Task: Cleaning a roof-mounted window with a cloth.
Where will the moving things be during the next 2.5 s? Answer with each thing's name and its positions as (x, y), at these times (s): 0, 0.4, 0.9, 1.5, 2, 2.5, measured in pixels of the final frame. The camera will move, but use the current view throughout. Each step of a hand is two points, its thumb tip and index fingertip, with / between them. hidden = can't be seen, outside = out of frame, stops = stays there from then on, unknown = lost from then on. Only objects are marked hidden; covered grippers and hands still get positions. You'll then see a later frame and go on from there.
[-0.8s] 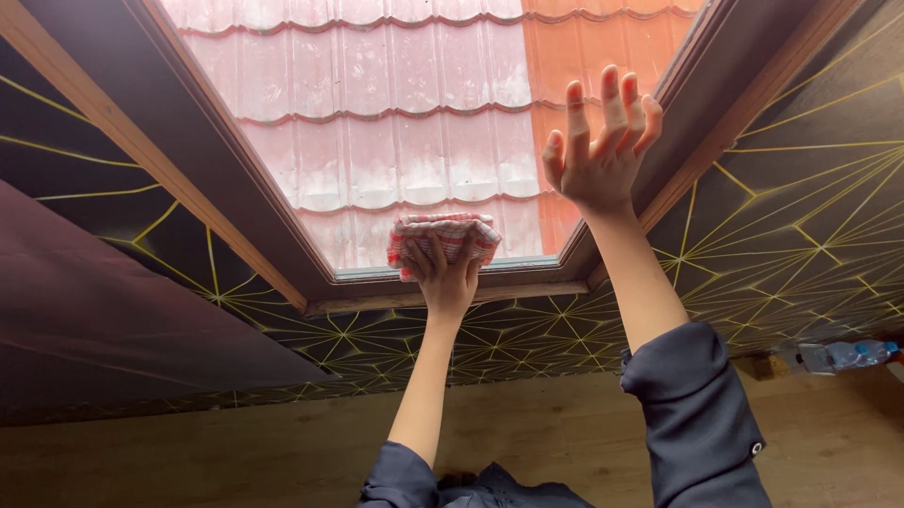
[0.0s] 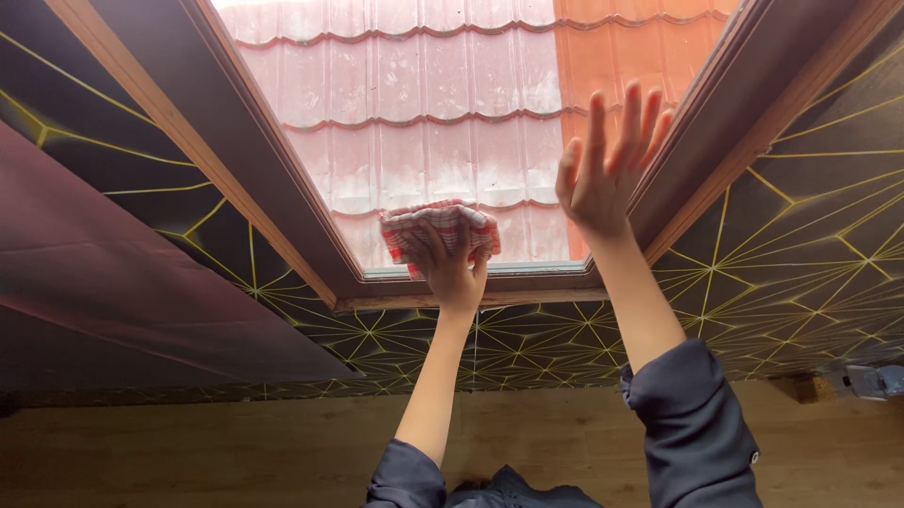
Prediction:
red and white checked cloth: (441, 236) (460, 225) (464, 226) (546, 237) (546, 233) (534, 243)
left hand: (487, 244)/(466, 218) (487, 244)/(450, 217) (452, 254)/(408, 216) (419, 241)/(399, 214) stops
right hand: (569, 148)/(586, 106) (454, 247)/(449, 208) (438, 249)/(437, 209) (524, 249)/(520, 226) (511, 253)/(506, 230) (495, 258)/(496, 233)

